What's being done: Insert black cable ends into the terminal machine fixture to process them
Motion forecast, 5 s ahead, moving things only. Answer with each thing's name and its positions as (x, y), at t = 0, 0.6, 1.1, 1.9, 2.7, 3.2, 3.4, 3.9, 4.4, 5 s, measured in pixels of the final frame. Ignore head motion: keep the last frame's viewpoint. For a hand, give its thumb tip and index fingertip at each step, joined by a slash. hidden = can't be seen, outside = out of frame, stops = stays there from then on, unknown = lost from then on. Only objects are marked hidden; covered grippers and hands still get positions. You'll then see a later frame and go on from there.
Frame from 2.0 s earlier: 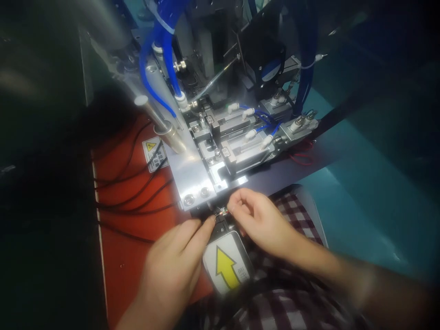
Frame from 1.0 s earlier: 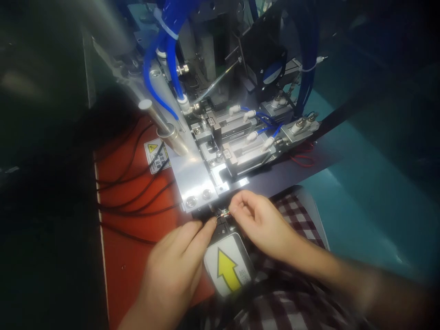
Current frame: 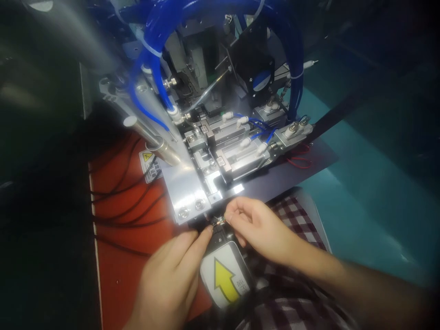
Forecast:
left hand: (189, 251)/(209, 234) (190, 251)/(209, 233) (191, 251)/(209, 232) (191, 251)/(213, 229) (191, 251)/(217, 224) stops

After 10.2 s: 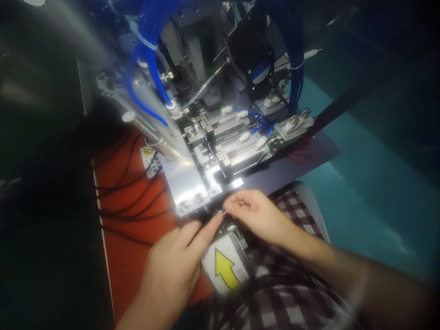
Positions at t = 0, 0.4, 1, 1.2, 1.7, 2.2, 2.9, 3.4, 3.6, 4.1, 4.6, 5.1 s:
left hand: (195, 240)/(219, 217) (198, 240)/(217, 216) (194, 239)/(214, 219) stops
right hand: (225, 204)/(225, 214) (227, 212)/(229, 216) (226, 213)/(230, 221) (228, 212)/(230, 219) (226, 213)/(227, 217) (226, 211)/(227, 218) (221, 207)/(223, 214) (226, 213)/(228, 219) (226, 212)/(227, 215) (233, 217)/(229, 216) (229, 211)/(220, 212) (229, 213)/(223, 207)

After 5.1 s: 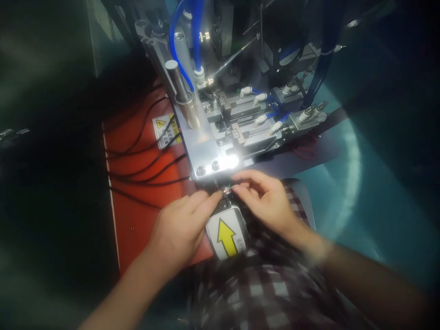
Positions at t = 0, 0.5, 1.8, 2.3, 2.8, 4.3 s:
right hand: (235, 188)/(230, 183) (237, 195)/(223, 188) (241, 192)/(231, 185) (241, 191)/(234, 185) (232, 187)/(233, 191) (236, 190)/(237, 198)

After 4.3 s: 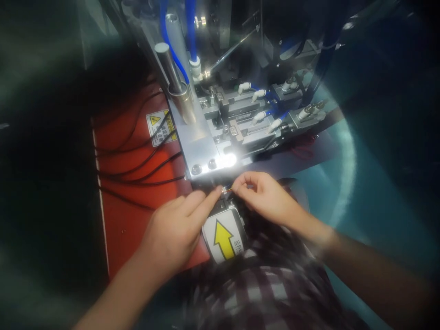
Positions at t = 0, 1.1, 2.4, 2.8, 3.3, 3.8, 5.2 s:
right hand: (234, 190)/(235, 198) (232, 190)/(229, 188) (233, 185)/(233, 191) (233, 186)/(234, 190) (231, 187)/(232, 192) (232, 187)/(234, 192) (228, 191)/(225, 185)

